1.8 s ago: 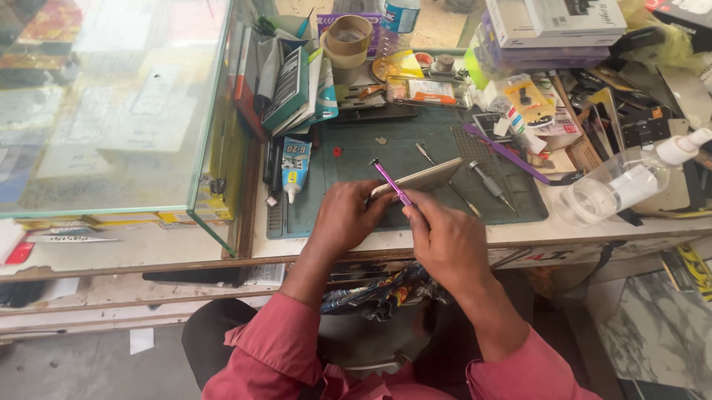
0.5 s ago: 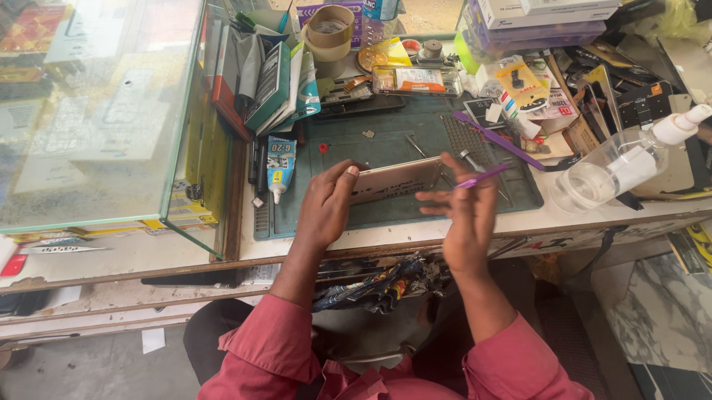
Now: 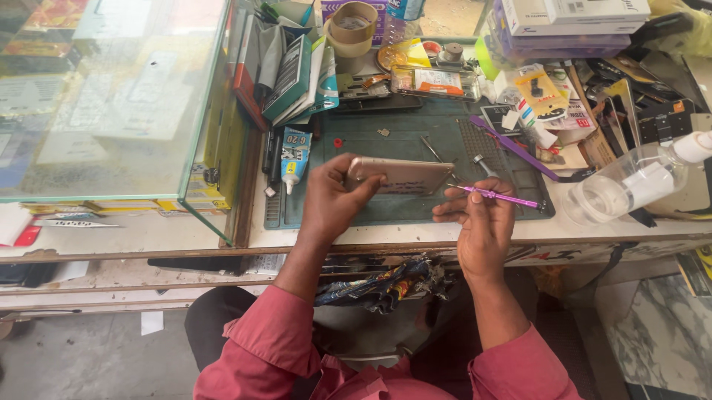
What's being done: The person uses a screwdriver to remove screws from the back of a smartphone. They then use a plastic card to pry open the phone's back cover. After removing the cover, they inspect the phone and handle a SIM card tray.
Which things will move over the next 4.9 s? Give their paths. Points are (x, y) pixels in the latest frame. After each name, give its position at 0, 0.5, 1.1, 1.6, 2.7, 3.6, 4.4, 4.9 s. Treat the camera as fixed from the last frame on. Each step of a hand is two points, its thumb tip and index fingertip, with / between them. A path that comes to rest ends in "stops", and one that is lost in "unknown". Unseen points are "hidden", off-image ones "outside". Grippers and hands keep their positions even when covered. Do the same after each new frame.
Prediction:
gold smartphone with blue handwriting: (400, 176) (382, 166) (395, 154) (390, 184) stops
purple precision screwdriver: (493, 196) (487, 195) (483, 196) (467, 210) (466, 211) (467, 212) (478, 212) (464, 203)
left hand: (381, 179)/(376, 172) (391, 168)/(384, 154) (395, 171)/(390, 145) (385, 196)/(429, 158) (392, 198)/(424, 160) (392, 196)/(424, 161) (390, 200)/(412, 155) (387, 200)/(407, 167)
right hand: (474, 194)/(478, 183) (469, 195)/(467, 188) (464, 196)/(461, 186) (450, 197)/(449, 181) (448, 196)/(442, 186) (445, 198)/(446, 191) (459, 191)/(454, 189) (433, 208)/(453, 183)

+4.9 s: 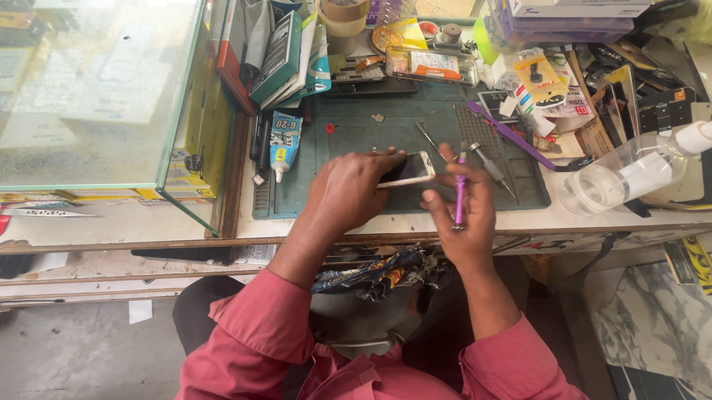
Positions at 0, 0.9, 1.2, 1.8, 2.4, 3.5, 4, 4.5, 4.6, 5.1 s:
purple precision screwdriver: (461, 191) (448, 195) (450, 193) (409, 191) (412, 191) (406, 189) (408, 187) (439, 174) (434, 175) (422, 172)
left hand: (380, 186)/(402, 152) (396, 184)/(391, 175) (389, 191)/(385, 174) (380, 188)/(375, 169) (379, 188)/(368, 179) (365, 183)/(361, 175) (372, 186)/(372, 154) (357, 170)/(350, 164) (356, 169)/(345, 165) (374, 203)/(347, 115)
right hand: (428, 195)/(449, 170) (424, 184)/(424, 176) (427, 181)/(426, 174) (384, 186)/(389, 171) (385, 180)/(391, 176) (376, 177)/(387, 173) (380, 178)/(386, 167) (411, 165)/(425, 145) (410, 167)/(421, 148) (406, 168)/(409, 146)

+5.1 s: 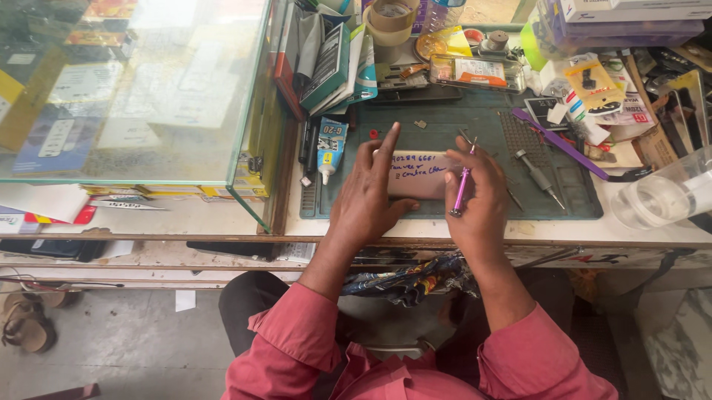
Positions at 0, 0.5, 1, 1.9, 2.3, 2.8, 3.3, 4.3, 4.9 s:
purple precision screwdriver: (465, 180) (463, 181) (515, 180) (502, 189) (541, 173) (513, 156) (501, 168) (507, 167) (510, 167)
left hand: (415, 209)/(393, 124) (416, 207)/(405, 139) (419, 207)/(406, 156) (417, 208)/(407, 144) (420, 207)/(406, 148) (419, 208)/(406, 152) (416, 210)/(412, 155) (425, 213)/(399, 136) (416, 203)/(407, 149)
right hand: (449, 175)/(452, 154) (450, 176)/(452, 152) (493, 163)/(487, 141) (484, 170)/(486, 156) (522, 165)/(516, 170) (506, 166)/(525, 169) (509, 167)/(518, 168) (508, 170)/(517, 172) (510, 173)/(519, 175)

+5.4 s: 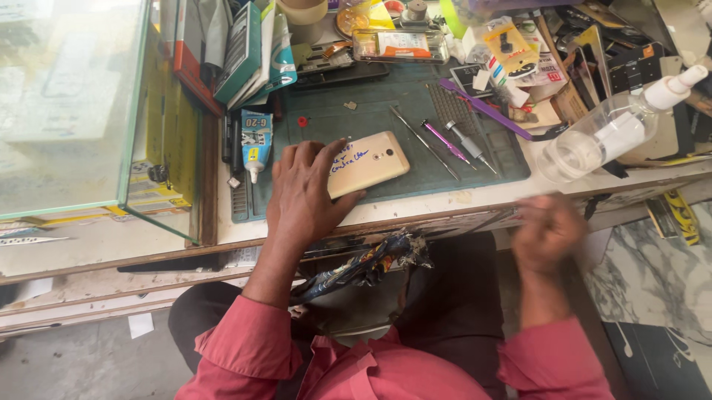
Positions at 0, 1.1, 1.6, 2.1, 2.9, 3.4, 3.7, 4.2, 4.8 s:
worn wooden drawer: (573, 209) (577, 221) (606, 248) (598, 250) stops
right hand: (544, 197)/(526, 205) (668, 222)/(628, 220) outside/(686, 309) (677, 251)/(698, 247) (638, 257)/(653, 236) (632, 253)/(654, 220) (634, 249)/(658, 226) (647, 255)/(660, 215) (645, 236)/(670, 232)

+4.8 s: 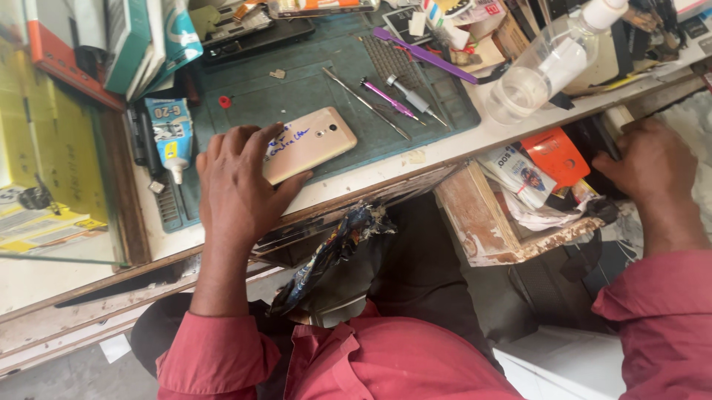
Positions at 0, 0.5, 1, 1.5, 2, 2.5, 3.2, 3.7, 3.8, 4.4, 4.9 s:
gold smartphone with blue handwriting: (301, 146) (303, 146) (303, 145) (302, 146) (301, 144) (301, 146) (359, 173) (395, 197) (368, 176) (326, 154) (324, 154)
black smartphone: (606, 142) (619, 144) (675, 147) (631, 160) (601, 146) (596, 151) (624, 154) (624, 154) (624, 154) (605, 147) (594, 146)
left hand: (304, 177)/(278, 127) (306, 178)/(279, 128) (303, 177)/(279, 127) (304, 178)/(279, 128) (302, 177)/(277, 128) (302, 178)/(277, 129) (358, 203)/(352, 124) (386, 231)/(400, 148) (369, 212)/(365, 131) (331, 183)/(308, 112) (327, 185)/(306, 112)
right hand: (599, 161)/(621, 153) (619, 156)/(633, 134) (668, 147)/(676, 140) (626, 162)/(643, 149) (593, 156)/(608, 145) (595, 176)/(600, 162) (414, 225)/(423, 160) (502, 209)/(499, 171) (577, 154)/(580, 142) (598, 176)/(611, 163) (598, 167)/(607, 162)

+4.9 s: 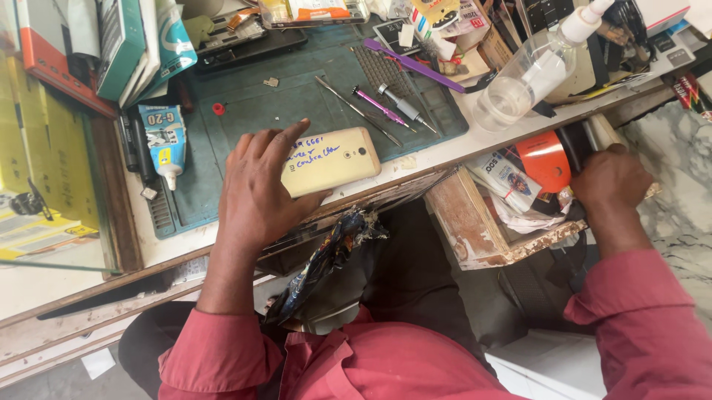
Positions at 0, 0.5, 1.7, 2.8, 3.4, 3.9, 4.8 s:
gold smartphone with blue handwriting: (320, 163) (313, 159) (212, 109) (521, 186) (589, 159) hidden hidden
black smartphone: (578, 153) (576, 163) (259, 153) (314, 149) (318, 140) (318, 139) (313, 136)
left hand: (324, 192)/(303, 123) (316, 190)/(292, 119) (246, 140)/(148, 106) (324, 185)/(267, 103) (319, 174)/(283, 108) (322, 172)/(286, 110) (321, 173)/(296, 119)
right hand: (584, 173)/(592, 169) (585, 172)/(599, 169) (322, 148)/(313, 127) (530, 225)/(544, 171) (582, 182)/(610, 160) (563, 192)/(583, 155) (631, 168)/(637, 158)

